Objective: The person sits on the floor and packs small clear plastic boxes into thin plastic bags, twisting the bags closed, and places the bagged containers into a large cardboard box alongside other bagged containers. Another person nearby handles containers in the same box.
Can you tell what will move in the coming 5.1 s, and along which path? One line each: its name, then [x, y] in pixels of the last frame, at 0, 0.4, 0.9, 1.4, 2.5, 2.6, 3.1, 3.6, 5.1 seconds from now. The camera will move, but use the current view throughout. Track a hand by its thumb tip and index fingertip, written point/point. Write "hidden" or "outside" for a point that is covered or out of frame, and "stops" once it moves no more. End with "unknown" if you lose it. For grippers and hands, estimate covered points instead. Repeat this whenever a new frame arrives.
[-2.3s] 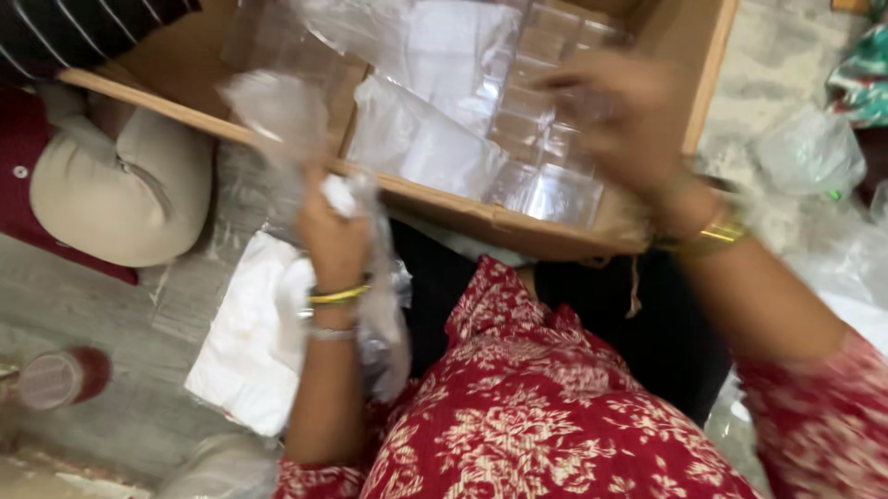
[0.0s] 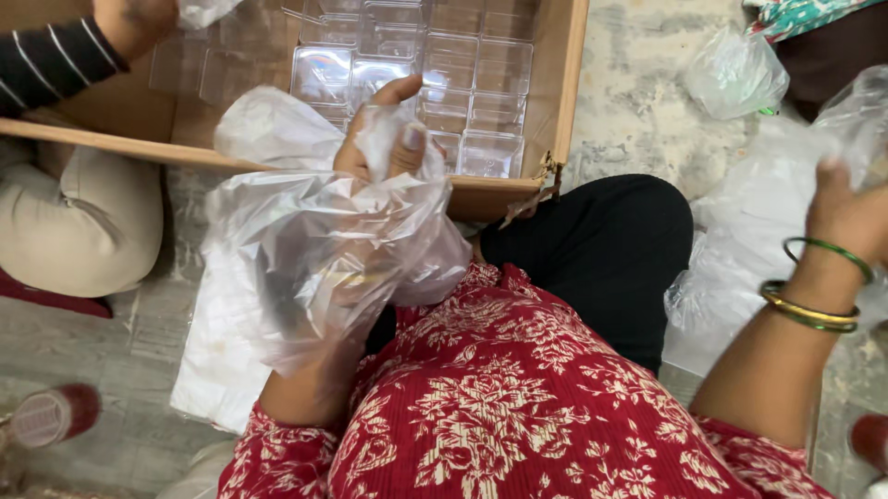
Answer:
bunch of thin plastic bags: [333, 236] [346, 250] [338, 260] [271, 332] [403, 282] [417, 287] [478, 298] [467, 306] [432, 191]
clear plastic box in thin bag: [857, 132] [805, 175] [805, 175] [805, 175] hidden hidden hidden hidden hidden
clear plastic box in thin bag: [328, 45] [328, 45] [328, 45] [333, 84] [797, 182] [781, 189] [754, 220] stops
left hand: [433, 141]/[414, 90] [465, 173]/[413, 85] [417, 211]/[379, 161] [301, 251]/[273, 234] [398, 177]/[384, 167] [414, 172]/[402, 165] [451, 126]/[478, 111] [454, 154]/[437, 145] [421, 69]/[416, 74]
right hand: [818, 162]/[869, 149] [444, 182]/[451, 157] [454, 201]/[448, 170] [348, 128]/[330, 56] [728, 223]/[800, 202] [720, 222]/[789, 200] [569, 153]/[563, 128] [481, 125]/[486, 100] [433, 66]/[434, 75]

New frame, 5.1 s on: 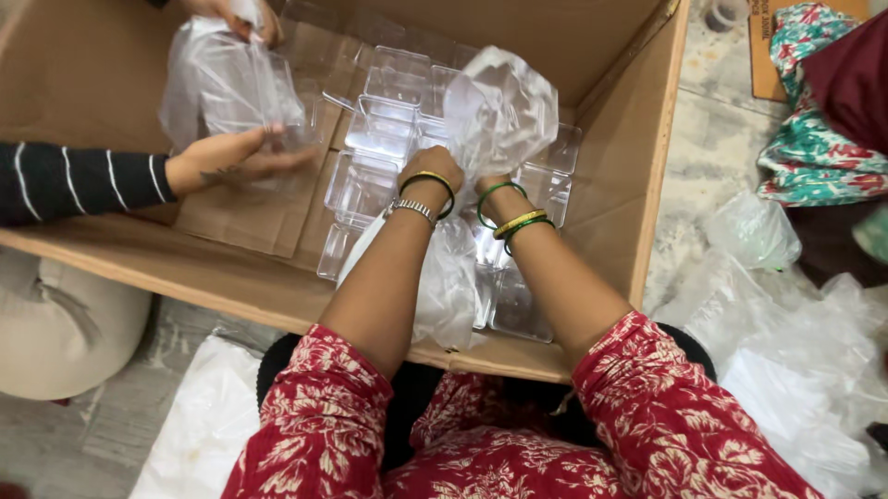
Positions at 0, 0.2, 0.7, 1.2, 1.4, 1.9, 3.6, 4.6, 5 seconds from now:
bunch of thin plastic bags: [441, 284] [438, 277] [452, 240] [490, 277] [435, 333] [492, 327] outside [467, 484] [440, 353]
small clear plastic box: [486, 146] [493, 136] [500, 105] [523, 173] [538, 277] [602, 417] [833, 427] hidden hidden
left hand: [450, 167]/[443, 167] [442, 155]/[434, 156] [447, 63]/[416, 83] [476, 159]/[483, 125] [502, 253]/[521, 225] [576, 377]/[584, 370] [606, 447]/[608, 420] [364, 442]/[409, 455] unknown
right hand: [462, 165]/[461, 170] [461, 136]/[456, 142] [511, 70]/[479, 69] [567, 146]/[547, 113] [583, 268]/[572, 226] [621, 394]/[603, 373] outside [545, 350]/[537, 354] unknown

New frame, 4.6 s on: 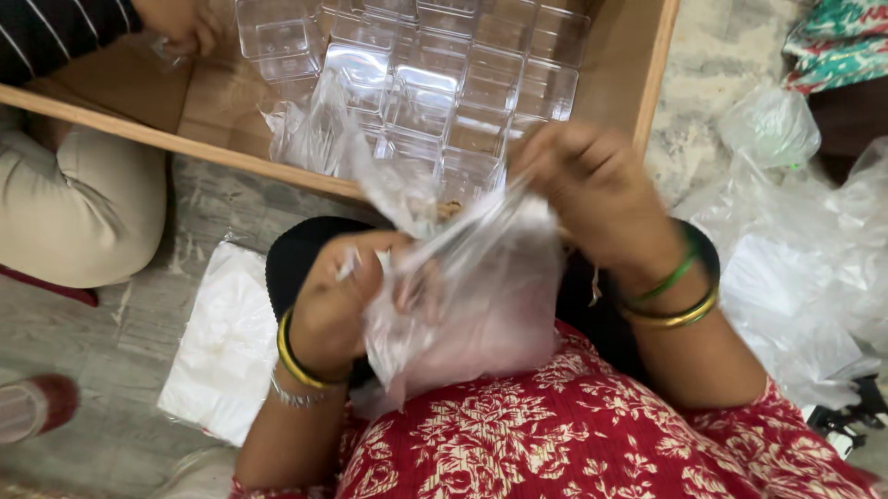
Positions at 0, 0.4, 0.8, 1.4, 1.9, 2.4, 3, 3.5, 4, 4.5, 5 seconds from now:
bunch of thin plastic bags: [458, 284] [438, 234] [431, 216] [426, 185] [359, 188] [439, 245] [488, 308] [414, 332] [414, 313] [415, 244] [518, 147]
small clear plastic box: hidden hidden [489, 122] [496, 41] [544, 141] [648, 384] outside outside outside outside hidden

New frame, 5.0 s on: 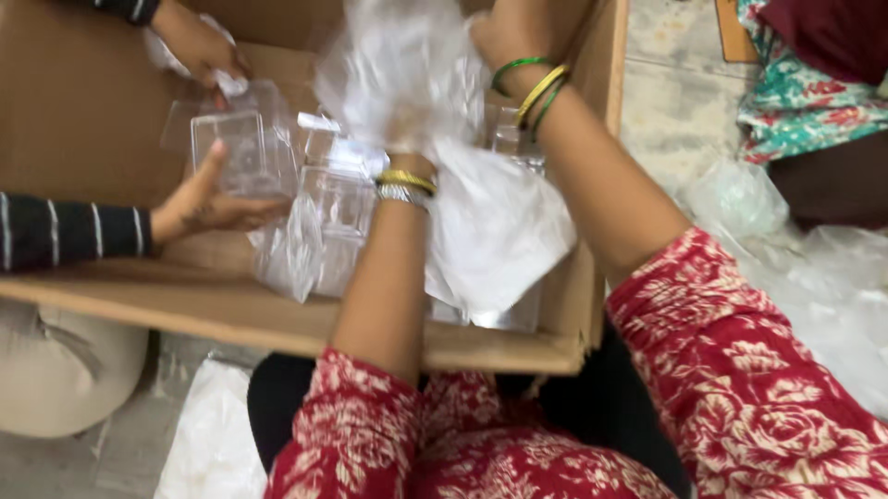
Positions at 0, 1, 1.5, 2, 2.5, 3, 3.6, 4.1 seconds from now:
bunch of thin plastic bags: [493, 229] [510, 179] [519, 267] [561, 382] outside [500, 476] [477, 415] [530, 181]
small clear plastic box: hidden [476, 41] [685, 306] [765, 383] [857, 345] [859, 323] [859, 323] hidden
left hand: [439, 104]/[431, 105] [428, 53]/[442, 59] [599, 199]/[598, 216] [647, 321]/[641, 297] outside/[479, 454] [494, 380]/[492, 316] [433, 352]/[435, 354] [455, 63]/[462, 84]
right hand: [476, 11]/[491, 4] outside [691, 251]/[654, 213] [773, 362]/[788, 320] [845, 356]/outside [581, 352]/[574, 322] [530, 286]/[521, 297] outside

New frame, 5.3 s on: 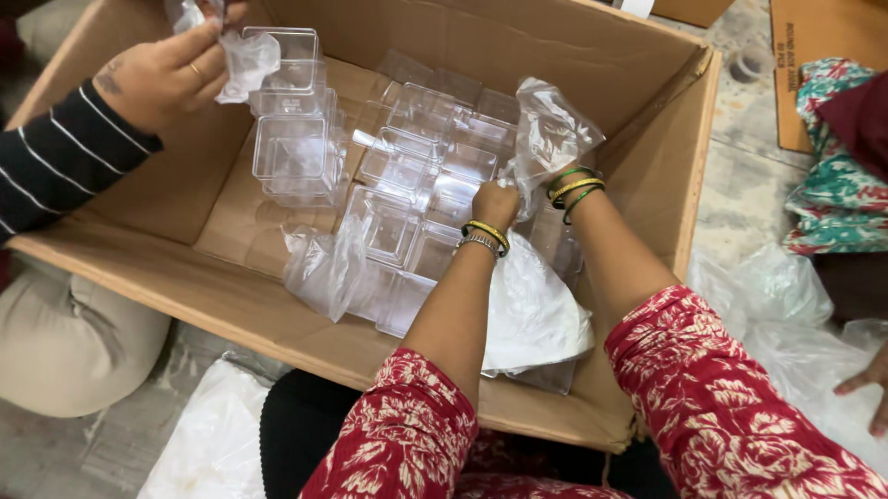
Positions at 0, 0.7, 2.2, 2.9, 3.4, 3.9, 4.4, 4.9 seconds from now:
bunch of thin plastic bags: [530, 312] [543, 244] [516, 389] [478, 370] outside [511, 487] outside outside
small clear plastic box: [555, 152] [537, 131] outside outside [771, 402] outside stops
left hand: [513, 185]/[515, 189] [491, 118]/[496, 104] [627, 463]/[614, 457] [590, 463]/[555, 447] outside [504, 436]/[504, 426] [470, 424]/[454, 410] [484, 440]/[474, 425]
right hand: [516, 126]/[520, 108] [560, 118]/[545, 117] [686, 442]/[652, 416] [821, 468]/[783, 447] [792, 375]/[802, 375] [512, 477]/[515, 441] outside/[492, 434] [526, 454]/[530, 424]

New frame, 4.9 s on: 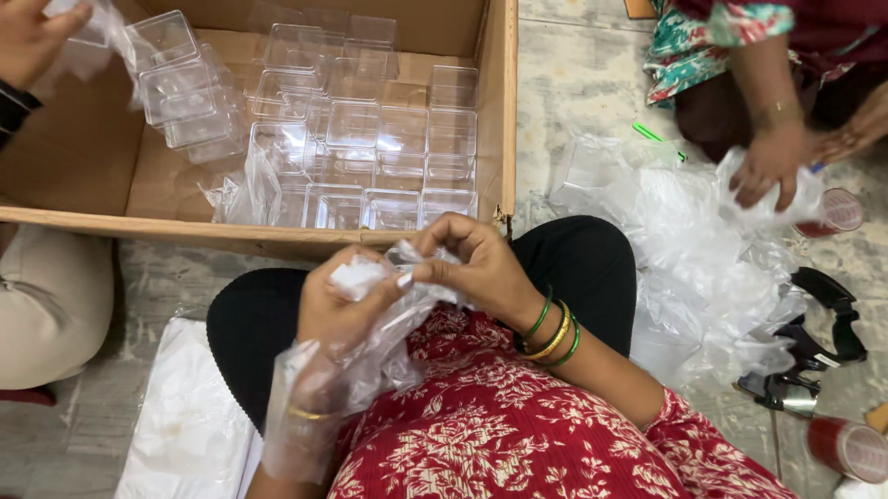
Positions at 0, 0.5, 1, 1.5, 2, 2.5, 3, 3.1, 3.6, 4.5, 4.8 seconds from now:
bunch of thin plastic bags: [354, 347] [339, 354] [324, 365] [317, 205] [423, 228] [429, 235] [427, 215] [424, 207] [441, 204] [387, 210] [452, 309]
small clear plastic box: [452, 86] [452, 86] [452, 86] [452, 86] [449, 96] [438, 106] [391, 84] [383, 75] [478, 94] [533, 358] [660, 231]
left hand: [395, 277]/[386, 270] [397, 281]/[383, 268] [352, 277]/[365, 287] [288, 170]/[306, 158] [393, 112]/[388, 115] [402, 125]/[391, 129] [414, 105]/[407, 84] [402, 104]/[408, 93] [405, 83]/[426, 86] [493, 231]/[479, 240] [450, 347]/[447, 310]
right hand: [427, 273]/[428, 253] [417, 277]/[406, 246] [418, 252]/[419, 265] [483, 159]/[489, 139] [446, 71]/[467, 54] [443, 90]/[441, 80] [422, 53]/[400, 42] [422, 35]/[398, 22] [532, 61]/[515, 31] [597, 329]/[530, 301] [700, 245]/[710, 218]

